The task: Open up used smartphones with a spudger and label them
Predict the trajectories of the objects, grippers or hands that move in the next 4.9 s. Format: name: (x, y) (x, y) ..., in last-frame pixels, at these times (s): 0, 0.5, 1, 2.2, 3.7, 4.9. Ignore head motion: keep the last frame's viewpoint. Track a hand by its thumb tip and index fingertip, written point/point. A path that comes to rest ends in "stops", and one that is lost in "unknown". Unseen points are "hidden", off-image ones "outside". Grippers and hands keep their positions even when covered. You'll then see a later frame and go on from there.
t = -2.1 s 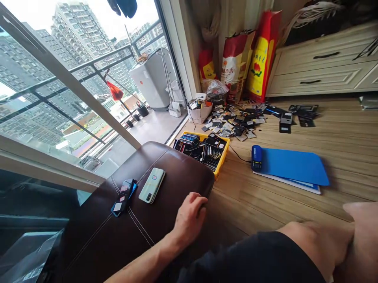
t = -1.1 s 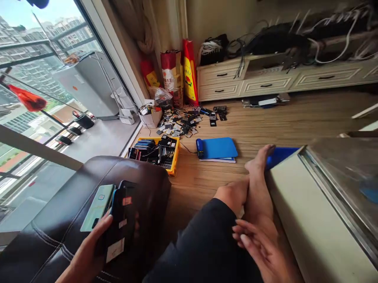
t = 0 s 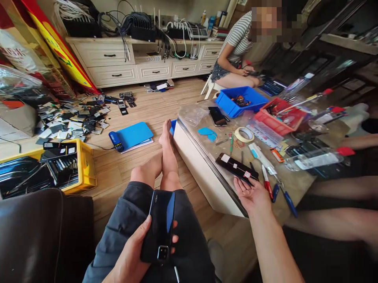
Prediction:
dark OPPO smartphone: (159, 226) (168, 228) (151, 209) (162, 221) (154, 223) (156, 223)
small taped metal pry card: (256, 196) (256, 196) (256, 196) (269, 195) (248, 210) (172, 226)
dark glossy phone back cover: (159, 226) (170, 228) (154, 208) (156, 222) (158, 223) (158, 224)
left hand: (154, 214)/(171, 219) (165, 247)/(176, 229) (144, 192)/(150, 189) (159, 207)/(160, 209) (154, 201)/(161, 207) (161, 207)/(163, 210)
right hand: (247, 177)/(247, 174) (216, 194)/(217, 184) (167, 221)/(162, 233) (266, 184)/(264, 185) (247, 201)/(249, 202) (173, 225)/(180, 242)

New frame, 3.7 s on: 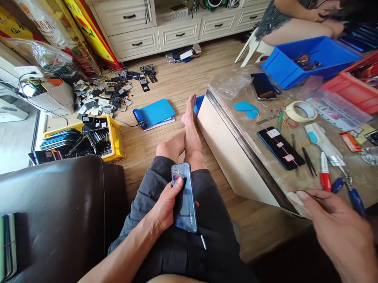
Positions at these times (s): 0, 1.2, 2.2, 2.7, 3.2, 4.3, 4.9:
dark OPPO smartphone: (184, 197) (185, 198) (190, 211) (192, 213) (193, 211) (187, 200) (188, 185)
small taped metal pry card: (297, 201) (208, 205) (212, 195) (215, 190) (216, 190) (206, 214) (210, 206)
dark glossy phone back cover: (184, 197) (185, 198) (190, 211) (192, 213) (193, 211) (187, 200) (188, 185)
left hand: (182, 177)/(187, 183) (188, 183)/(188, 186) (193, 190)/(195, 194) (197, 195)/(199, 197) (200, 200)/(200, 196) (189, 180)/(195, 183) (182, 166)/(195, 171)
right hand: (292, 191)/(292, 192) (202, 202)/(208, 218) (206, 192)/(212, 207) (210, 186)/(212, 200) (211, 186)/(214, 198) (199, 213)/(202, 227) (208, 200)/(203, 213)

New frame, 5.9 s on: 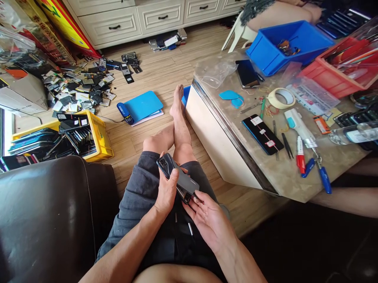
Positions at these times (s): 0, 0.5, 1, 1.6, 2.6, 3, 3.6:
dark OPPO smartphone: (177, 181) (189, 184) (183, 187) (182, 198) (178, 191) (184, 193) (186, 199)
small taped metal pry card: (228, 189) (262, 180) (295, 172) (288, 170) stops
dark glossy phone back cover: (180, 177) (189, 180) (185, 181) (186, 186) (190, 186) (197, 185) (195, 215)
white yellow-edged phone battery: hidden hidden hidden (185, 202) (178, 194) (184, 197) (186, 203)
left hand: (177, 167)/(170, 157) (198, 182)/(176, 153) (179, 168)/(185, 166) (180, 174)/(181, 173) (175, 173)/(184, 175) (181, 172)/(192, 172) (181, 173)/(193, 180)
right hand: (196, 189)/(198, 193) (212, 199)/(206, 202) (298, 166)/(303, 166) (196, 193)/(183, 180) (196, 195)/(193, 201) (205, 191)/(202, 184) (191, 177)/(189, 179)

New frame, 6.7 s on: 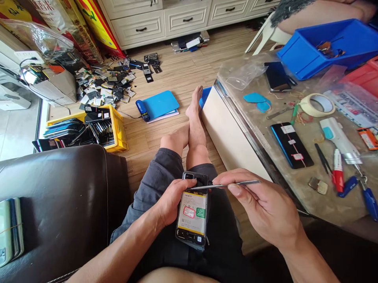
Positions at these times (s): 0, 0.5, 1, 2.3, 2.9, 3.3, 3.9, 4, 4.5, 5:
dark OPPO smartphone: (193, 211) (197, 214) (198, 215) (200, 223) (214, 185) (184, 179) (191, 188) (190, 188) (189, 185) (183, 180)
long metal spudger: (224, 185) (227, 185) (235, 187) (217, 176) (254, 181) (229, 201) (232, 212) (230, 215) (220, 218) (204, 213)
white yellow-edged phone battery: (193, 213) (197, 217) (198, 218) (199, 227) (209, 185) (182, 171) (190, 180) (189, 180) (187, 178) (182, 175)
left hand: (198, 180)/(200, 189) (204, 180)/(204, 194) (202, 178)/(208, 193) (205, 184)/(208, 204) (191, 171)/(209, 180) (179, 161)/(191, 158) (189, 167)/(201, 169) (189, 168)/(201, 169) (185, 165)/(198, 166) (182, 165)/(190, 164)
right hand: (229, 183)/(218, 184) (227, 182)/(217, 185) (235, 186)/(223, 189) (218, 167)/(215, 174) (249, 175)/(245, 176) (227, 192)/(221, 192) (215, 207)/(204, 205) (214, 208)/(201, 206) (208, 208)/(194, 204) (197, 203)/(185, 195)

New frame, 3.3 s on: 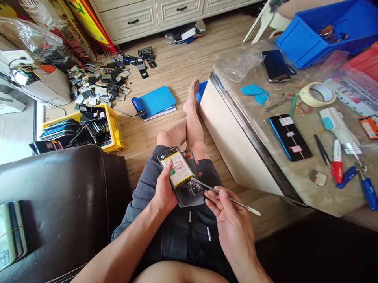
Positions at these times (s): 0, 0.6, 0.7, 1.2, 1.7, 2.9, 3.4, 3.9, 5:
dark OPPO smartphone: (181, 176) (188, 185) (187, 185) (185, 182) (180, 177) (180, 181) (180, 177) stops
long metal spudger: (226, 197) (226, 208) (225, 211) (215, 214) (200, 210) (182, 247) (213, 208) (176, 240) (192, 236)
white yellow-edged phone battery: (178, 169) (186, 177) (186, 178) (184, 175) (178, 172) (178, 178) (181, 177) stops
left hand: (174, 159)/(187, 155) (185, 165)/(197, 165) (185, 165)/(197, 166) (181, 163)/(194, 162) (178, 162)/(187, 161) (177, 166)/(185, 164) (178, 164)/(185, 163) (177, 163)/(186, 163) (176, 162)/(190, 164)
right hand: (223, 188)/(218, 188) (210, 203)/(199, 202) (209, 205)/(196, 204) (203, 205)/(189, 202) (193, 201)/(181, 193) (181, 216)/(172, 208) (194, 200)/(182, 197) (182, 209)/(170, 198) (183, 186)/(181, 179)

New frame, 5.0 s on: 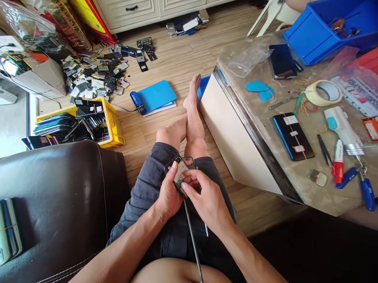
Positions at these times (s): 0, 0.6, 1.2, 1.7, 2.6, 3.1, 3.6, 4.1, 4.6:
dark OPPO smartphone: (180, 175) (182, 174) (186, 181) (185, 179) (187, 180) (186, 179) (190, 183) (195, 184) (196, 188)
long metal spudger: (192, 236) (192, 237) (188, 235) (188, 234) (190, 235) (198, 231) (203, 237) (209, 237) (210, 242)
white yellow-edged phone battery: (181, 174) (185, 171) (188, 185) (188, 182) (186, 184) (189, 177) (191, 188) (195, 194) (197, 196)
left hand: (177, 160)/(191, 163) (182, 161)/(195, 168) (189, 165)/(200, 175) (189, 166)/(197, 172) (190, 164)/(202, 174) (187, 165)/(200, 171) (193, 168)/(203, 173) (198, 172)/(207, 176) (200, 179)/(208, 178)
right hand: (184, 184)/(181, 178) (180, 183)/(187, 194) (184, 184)/(193, 196) (181, 185)/(187, 195) (176, 188)/(188, 192) (181, 181)/(191, 195) (187, 181)/(196, 198) (196, 183)/(202, 202) (199, 186)/(205, 205)

